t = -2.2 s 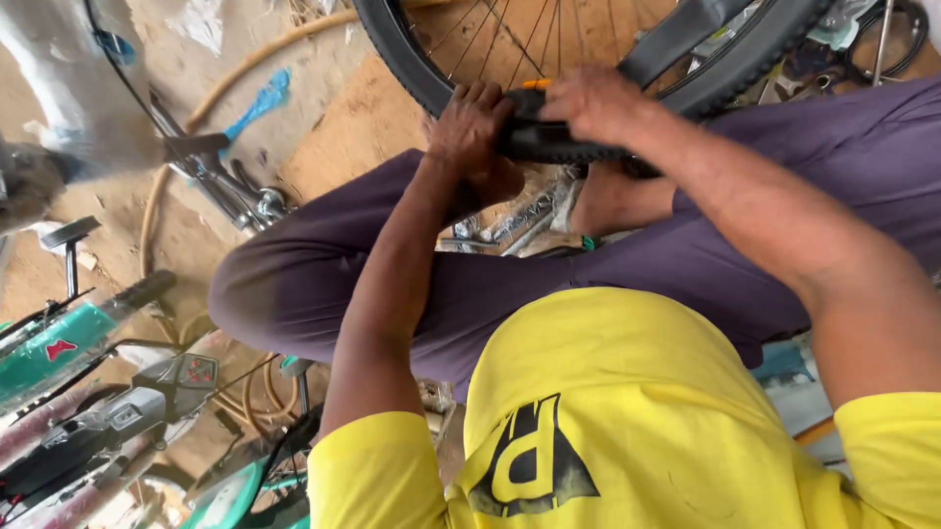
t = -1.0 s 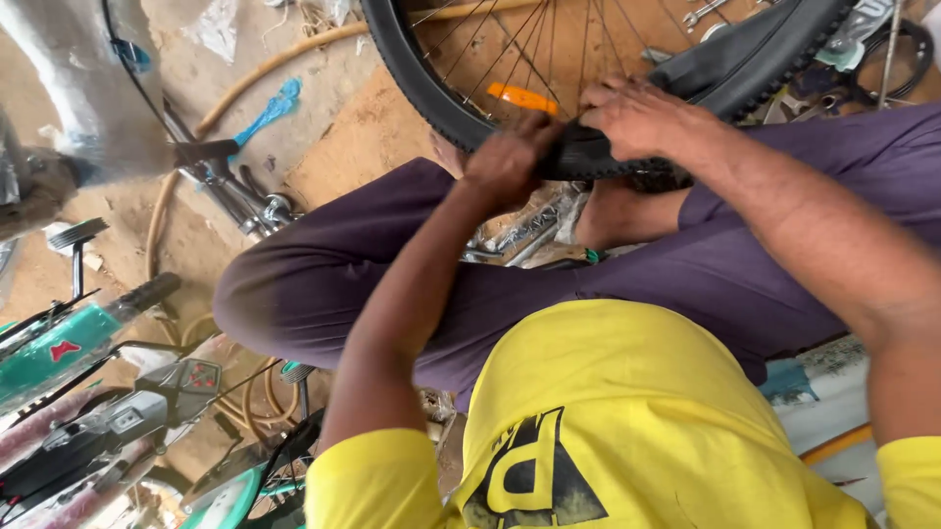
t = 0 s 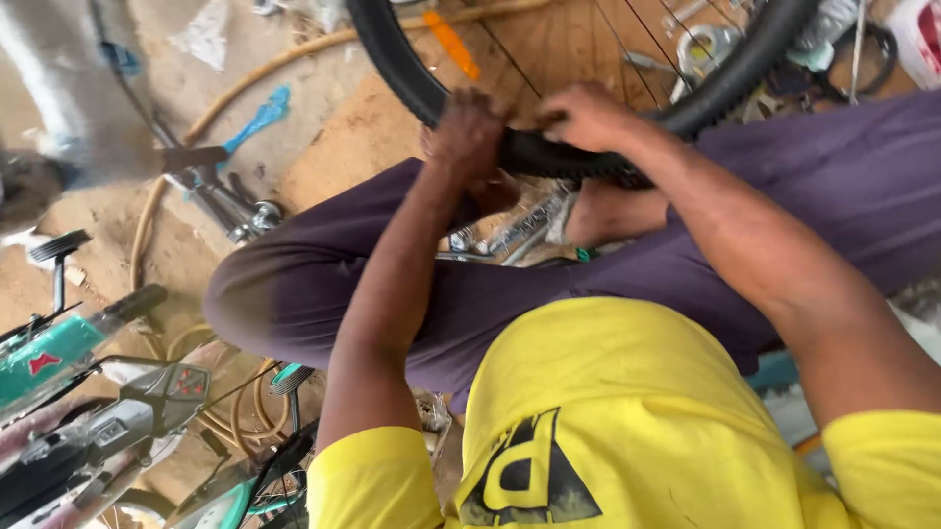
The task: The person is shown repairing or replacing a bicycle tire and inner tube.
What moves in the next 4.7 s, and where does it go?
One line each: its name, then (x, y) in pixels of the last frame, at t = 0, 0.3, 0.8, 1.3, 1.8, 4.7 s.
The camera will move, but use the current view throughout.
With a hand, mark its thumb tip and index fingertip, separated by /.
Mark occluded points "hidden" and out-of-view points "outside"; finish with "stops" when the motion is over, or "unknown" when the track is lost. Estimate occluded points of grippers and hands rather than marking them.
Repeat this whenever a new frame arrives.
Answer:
bicycle wheel with black knobby tire: (581, 41) (576, 42) (586, 26) (600, 37) (599, 64) outside
left hand: (495, 159)/(505, 115) (515, 162)/(531, 126) (518, 172)/(527, 131) (419, 97)/(394, 123) (434, 120)/(435, 120) (342, 74)/outside
right hand: (546, 137)/(536, 114) (558, 140)/(559, 124) (558, 156)/(559, 139) (558, 129)/(563, 113) (553, 196)/(565, 179) unknown

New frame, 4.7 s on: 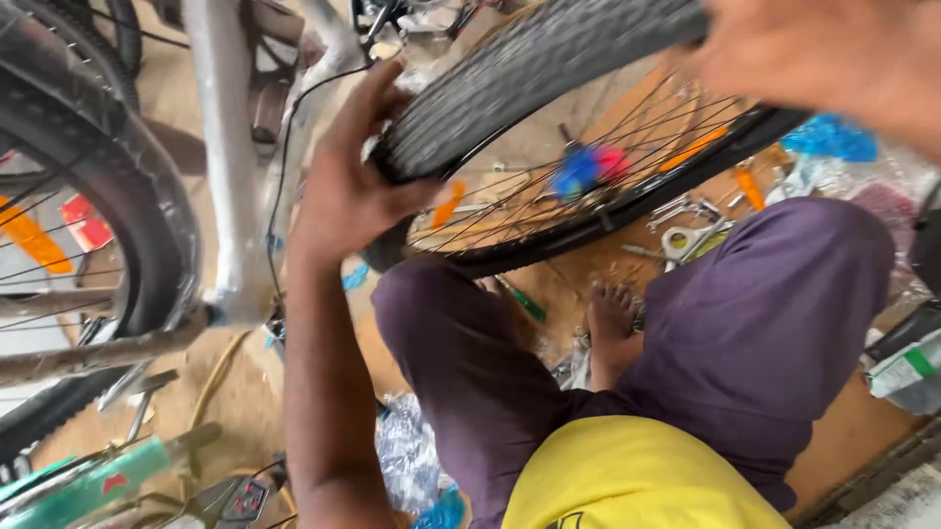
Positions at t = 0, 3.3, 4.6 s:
bicycle wheel with black knobby tire: (581, 154) (634, 96) (611, 99)
right hand: (671, 71)/(662, 2) (585, 58)/(572, 44) (460, 117)/(437, 102)

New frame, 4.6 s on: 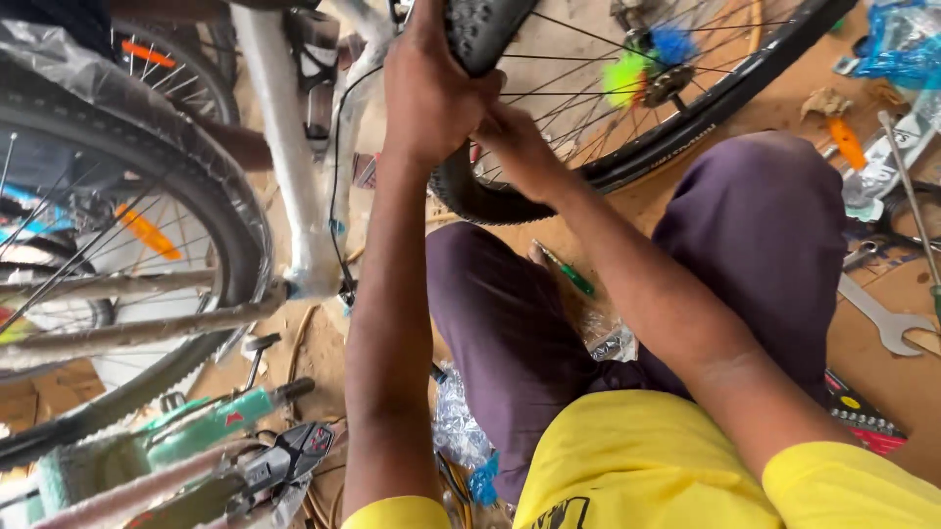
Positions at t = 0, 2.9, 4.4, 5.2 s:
bicycle wheel with black knobby tire: (632, 81) (617, 138) hidden (564, 146)
right hand: (475, 117)/(458, 104) (521, 104)/(525, 98) (561, 143)/(558, 136) (576, 295)/(579, 289)

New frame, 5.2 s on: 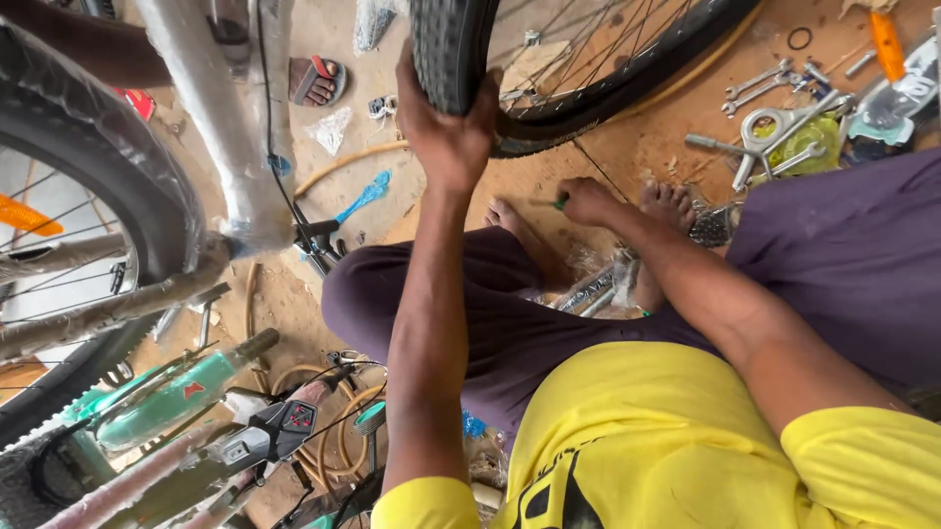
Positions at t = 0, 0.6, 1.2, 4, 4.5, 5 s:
bicycle wheel with black knobby tire: (566, 51) (557, 57) (507, 45) hidden hidden hidden
small green-handled screwdriver: (556, 203) (536, 129) (450, 95) (689, 247) stops
left hand: (494, 77)/(425, 36) (436, 18)/outside (421, 75)/(360, 53) unknown
right hand: (560, 213)/(563, 205) (535, 136)/(538, 144) (460, 102)/(479, 98) outside (767, 186)/(762, 181) (645, 132)/(642, 117)

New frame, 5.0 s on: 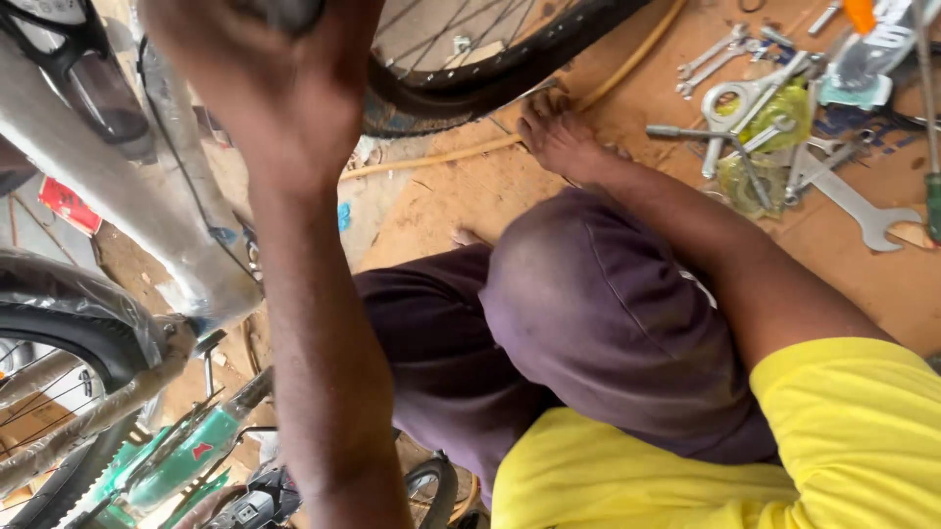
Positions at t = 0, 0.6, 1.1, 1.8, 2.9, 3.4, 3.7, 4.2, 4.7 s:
bicycle wheel with black knobby tire: hidden (415, 30) (422, 32) (359, 183) (356, 189) (384, 196) (366, 214) (354, 213) (371, 226)
flat metal tire lever: hidden hidden hidden (736, 434) (328, 238) (326, 243) (325, 225) (386, 190) (392, 214)
right hand: (532, 136)/(528, 119) (542, 113)/(542, 101) (725, 120)/(731, 124) (798, 512)/(677, 430) (355, 258)/(378, 254) (340, 262)/(337, 261) (339, 249)/(322, 256) (420, 199)/(423, 186) (417, 226)/(419, 224)

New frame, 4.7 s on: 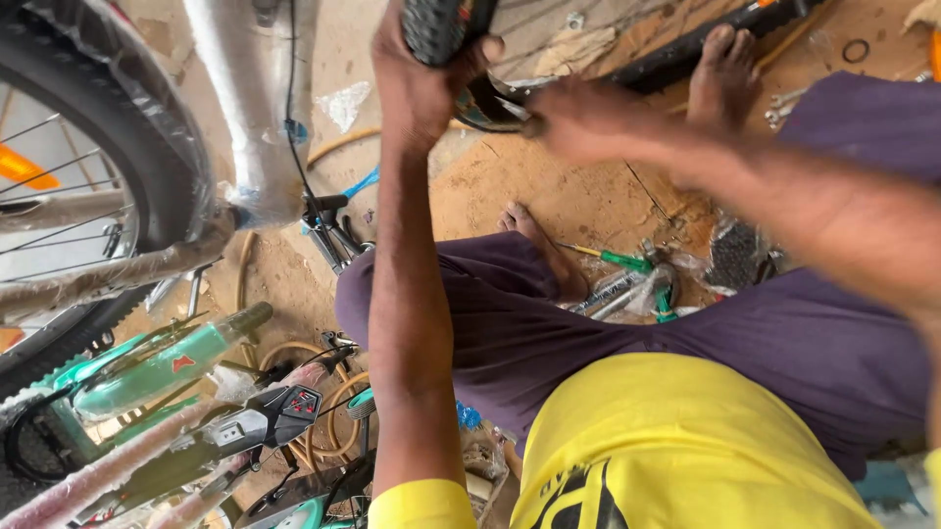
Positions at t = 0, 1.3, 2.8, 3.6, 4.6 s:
bicycle wheel with black knobby tire: (573, 37) (583, 47) (565, 48) (559, 64) (544, 72)
flat metal tire lever: (516, 110) (530, 132) (544, 116) (524, 136) (533, 139)
left hand: (501, 46)/outside (504, 37)/outside (506, 69)/(461, 13) (536, 60)/(479, 32) (479, 42)/(430, 28)
right hand: (536, 127)/(534, 130) (544, 143)/(548, 147) (595, 123)/(583, 126) (511, 163)/(519, 183) (588, 138)/(559, 125)

